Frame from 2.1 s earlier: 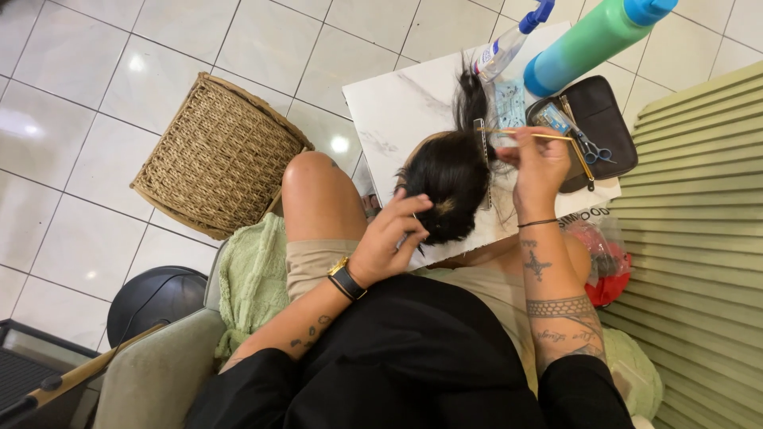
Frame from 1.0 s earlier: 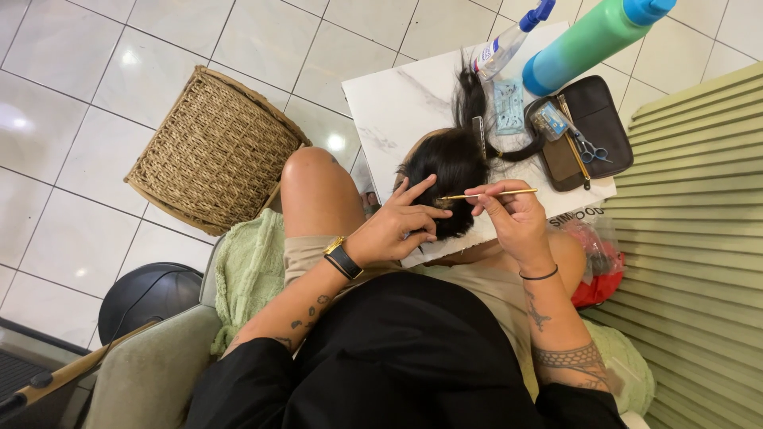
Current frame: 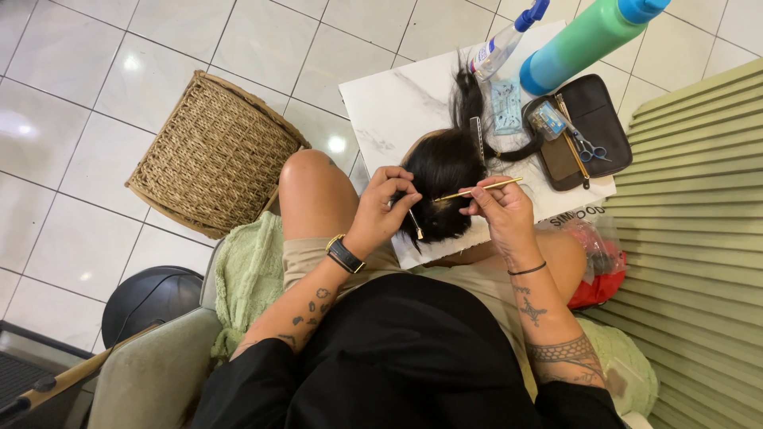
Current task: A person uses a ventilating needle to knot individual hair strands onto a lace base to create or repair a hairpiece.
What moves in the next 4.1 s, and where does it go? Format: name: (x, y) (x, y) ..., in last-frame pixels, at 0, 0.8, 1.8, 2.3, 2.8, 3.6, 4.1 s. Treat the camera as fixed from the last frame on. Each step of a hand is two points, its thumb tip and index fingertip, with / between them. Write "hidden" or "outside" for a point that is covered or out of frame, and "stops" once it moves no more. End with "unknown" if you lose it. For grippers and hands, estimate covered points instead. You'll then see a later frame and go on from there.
gold ventilating needle: (479, 189) (484, 191) (544, 154) (490, 195) (490, 196) (482, 190) (485, 190)
left hand: (417, 194)/(415, 193) (419, 198)/(418, 199) (440, 241)/(432, 242) (443, 239)/(434, 239) (443, 240)/(435, 239) (422, 195)/(418, 193) (417, 198)/(416, 199)
right hand: (476, 188)/(481, 184) (480, 190)/(487, 189) (534, 143)/(539, 147) (487, 195)/(494, 191) (482, 197)/(490, 195) (479, 189)/(486, 185) (483, 188)/(490, 184)

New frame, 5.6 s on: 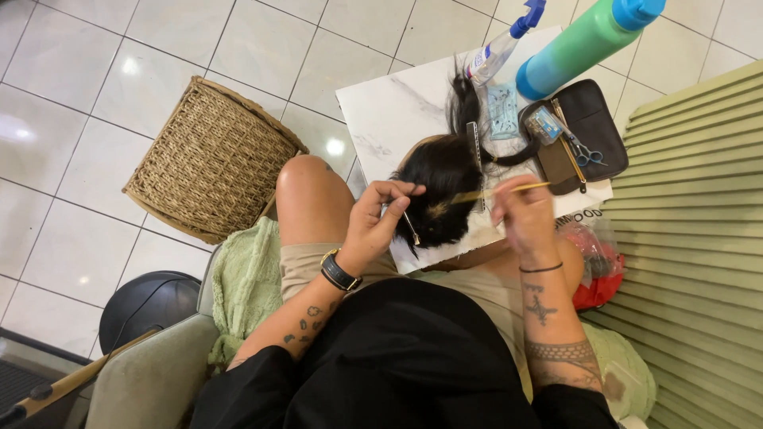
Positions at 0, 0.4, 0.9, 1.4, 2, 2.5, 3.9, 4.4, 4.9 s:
gold ventilating needle: (501, 191) (536, 169) (483, 208) (480, 208) (473, 199) (474, 200) (483, 190) (507, 133) (495, 200)
left hand: (405, 200)/(405, 199) (431, 248)/(425, 250) (435, 248)/(427, 248) (435, 249)/(427, 248) (419, 217)/(414, 214) (412, 206)/(409, 206) (410, 207)/(409, 208) (421, 225)/(416, 226) (440, 243)/(431, 243)
right hand: (499, 184)/(502, 189) (528, 159)/(534, 162) (479, 207)/(489, 204) (476, 207)/(484, 206) (473, 198)/(479, 194) (473, 198)/(479, 195) (481, 186)/(490, 186) (505, 126)/(515, 130) (499, 195)/(504, 194)

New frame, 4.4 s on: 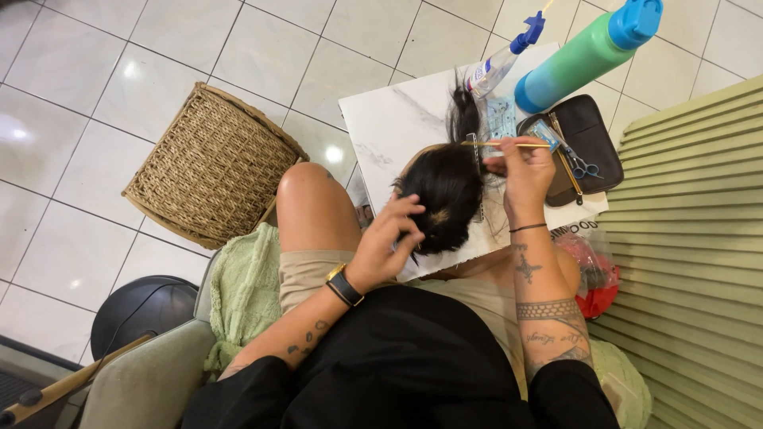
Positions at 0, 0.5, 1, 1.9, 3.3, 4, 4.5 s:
gold ventilating needle: (507, 144) (495, 209) (485, 213) (478, 206) (483, 216) (506, 163) (518, 196)
left hand: (423, 233)/(418, 234) (441, 251)/(432, 251) (440, 254)/(432, 253) (418, 221)/(416, 217) (416, 211)/(414, 213) (413, 214)/(411, 215) (442, 248)/(432, 248)
right hand: (505, 138)/(515, 141) (499, 204)/(504, 204) (484, 213)/(492, 210) (474, 205)/(481, 201) (485, 208)/(492, 212) (504, 156)/(514, 159) (522, 191)/(524, 191)

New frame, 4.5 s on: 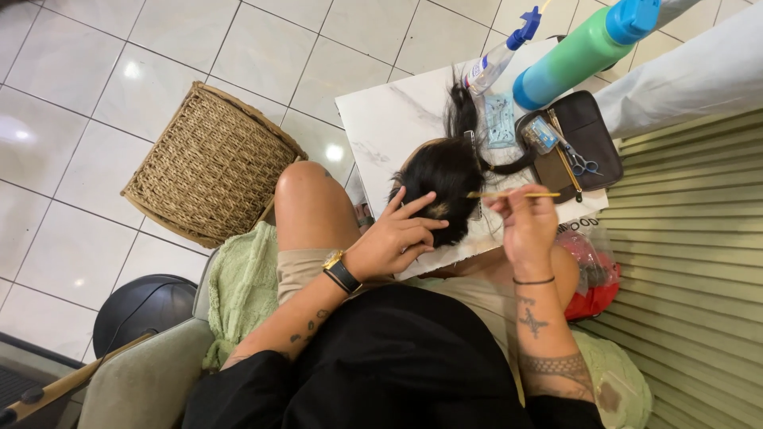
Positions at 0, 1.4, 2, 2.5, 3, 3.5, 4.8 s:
gold ventilating needle: (514, 194) (477, 198) (476, 204) (477, 204) (482, 205) (477, 209) (556, 177)
left hand: (436, 248)/(426, 248) (437, 246)/(432, 248) (419, 204)/(415, 201) (404, 202)/(404, 204) (409, 203)/(409, 206) (413, 208)/(412, 209) (442, 227)/(434, 224)
right hand: (518, 189)/(520, 190) (474, 197)/(480, 193) (475, 201)/(481, 198) (475, 201)/(483, 198) (484, 200)/(492, 201) (476, 205)/(486, 204) (563, 173)/(568, 178)

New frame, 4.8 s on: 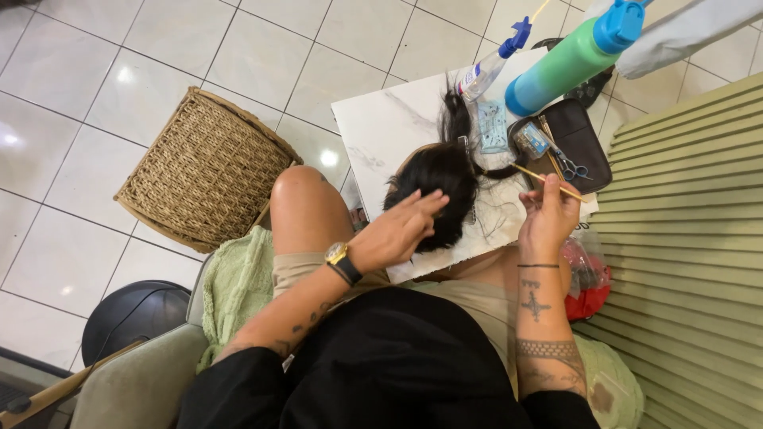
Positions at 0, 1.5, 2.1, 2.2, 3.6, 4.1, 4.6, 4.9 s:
gold ventilating needle: (548, 182) (484, 214) (484, 214) (483, 211) (479, 213) stops
left hand: (438, 230)/(430, 228) (436, 248)/(427, 248) (437, 249)/(428, 248) (437, 249)/(429, 249) (428, 208)/(422, 207) (427, 205)/(421, 204) (374, 177)/(370, 179) (377, 183)/(374, 185)
right hand: (555, 178)/(559, 183) (486, 212)/(492, 209) stops

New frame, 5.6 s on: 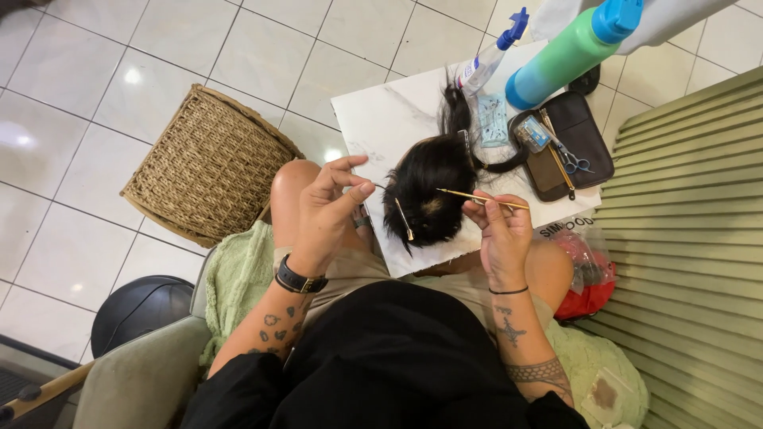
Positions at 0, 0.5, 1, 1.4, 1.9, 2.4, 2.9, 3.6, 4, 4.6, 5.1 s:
gold ventilating needle: (483, 198) (510, 221) (557, 262) (501, 242) (510, 223) (473, 219) (437, 259) (458, 261) (500, 231) (481, 211) (483, 209)
left hand: (371, 182)/(366, 183) (408, 196)/(422, 181) (475, 241)/(490, 201) (452, 230)/(465, 203) (410, 216)/(418, 201) (394, 230)/(401, 217) (401, 216)/(413, 181) (436, 257)/(437, 254) (438, 248)/(437, 247) (434, 248)/(427, 249) (434, 246)/(430, 248)
right hand: (493, 202)/(499, 199) (560, 221)/(538, 209) (500, 241)/(495, 224) (470, 231)/(466, 227) (477, 222)/(477, 222) (465, 226)/(460, 223) (447, 240)/(435, 237) (445, 258)/(443, 254) (504, 222)/(479, 223) (481, 213)/(482, 206) (482, 210)/(484, 208)

